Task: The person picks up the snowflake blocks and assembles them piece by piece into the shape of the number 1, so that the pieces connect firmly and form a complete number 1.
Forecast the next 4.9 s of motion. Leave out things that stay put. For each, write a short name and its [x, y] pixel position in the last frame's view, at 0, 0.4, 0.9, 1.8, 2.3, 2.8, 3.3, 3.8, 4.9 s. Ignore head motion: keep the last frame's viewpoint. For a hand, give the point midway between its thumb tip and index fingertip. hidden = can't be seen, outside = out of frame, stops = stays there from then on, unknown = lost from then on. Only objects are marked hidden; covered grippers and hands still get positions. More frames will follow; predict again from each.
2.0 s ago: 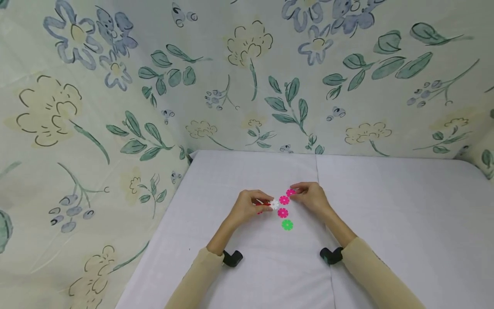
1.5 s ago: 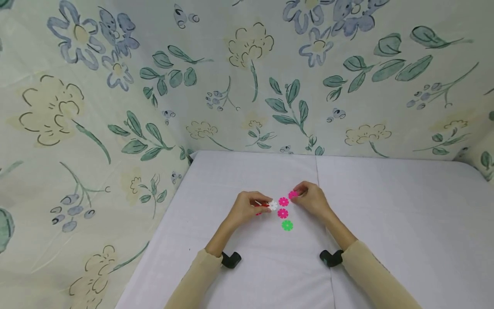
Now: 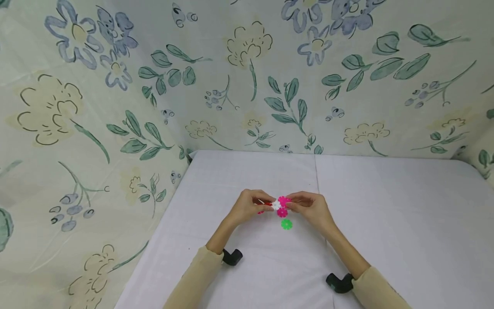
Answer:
multicolored snowflake block chain: [267, 203] [267, 203] [267, 203] [267, 202] [268, 202] [265, 202] [258, 203] stops
pink snowflake block: [284, 203] [283, 203] [282, 203] [281, 202] [283, 204] [279, 204] [273, 204] stops

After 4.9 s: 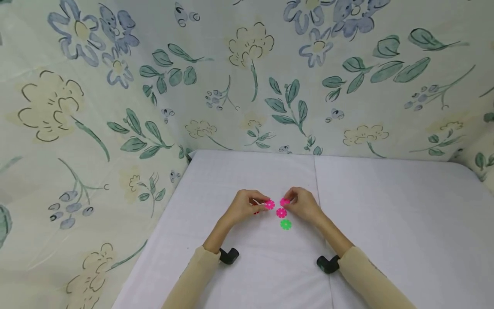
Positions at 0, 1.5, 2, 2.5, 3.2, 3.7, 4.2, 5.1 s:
left hand: [273, 206] [276, 205] [277, 205] [277, 205] [279, 207] [280, 206] [285, 205] [279, 207]

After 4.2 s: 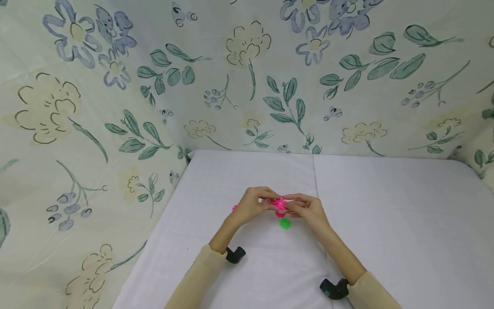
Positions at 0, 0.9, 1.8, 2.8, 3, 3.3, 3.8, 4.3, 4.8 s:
pink snowflake block: [280, 213] [280, 213] [280, 214] [285, 204] stops
left hand: [284, 204] [278, 206] [274, 207] [275, 206] stops
right hand: [289, 201] [292, 207] [283, 213] [291, 204] stops

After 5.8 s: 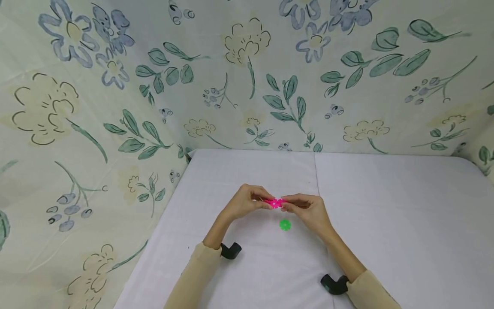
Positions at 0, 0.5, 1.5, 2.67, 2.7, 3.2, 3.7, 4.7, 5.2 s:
green snowflake block: [285, 225] [285, 225] [285, 225] [285, 225] [285, 225] [287, 223] [285, 203] stops
right hand: [288, 204] [291, 200] [293, 203] [288, 223] [288, 224] [292, 224] [292, 203] stops

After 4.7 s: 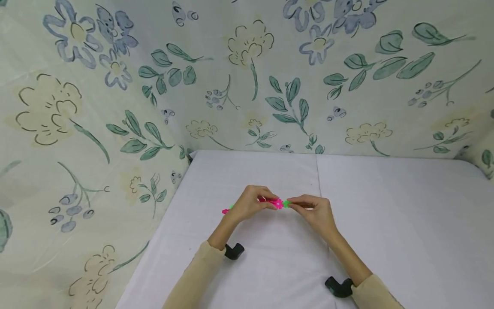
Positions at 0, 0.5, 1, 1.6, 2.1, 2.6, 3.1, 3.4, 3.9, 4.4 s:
multicolored snowflake block chain: [256, 201] [258, 202] [261, 205] [261, 222] [262, 224] [273, 223] [283, 227] [285, 226] [287, 224] [288, 219]
pink snowflake block: [265, 200] [266, 201] [270, 204] [278, 210] [278, 211] [283, 208] [288, 209] [289, 208] [291, 207] [291, 202]
pink snowflake block: [272, 203] [273, 203] [277, 207] [284, 206] [283, 207] [286, 201] [289, 203] [290, 201] [292, 200] [292, 196]
pink snowflake block: [279, 204] [280, 205] [284, 209] [290, 203] [288, 202] [289, 195] [291, 196] [292, 195] [293, 193] [294, 189]
green snowflake block: [286, 203] [288, 205] [288, 207] [295, 198] [294, 197] [292, 188] [293, 187] [294, 186] [294, 185] [295, 182]
left hand: [283, 204] [284, 206] [288, 210] [285, 206] [285, 205] [289, 200] [291, 202] [292, 202] [292, 200] [293, 196]
right hand: [293, 205] [294, 206] [296, 207] [302, 197] [299, 197] [294, 203] [297, 203] [298, 201] [300, 200] [301, 197]

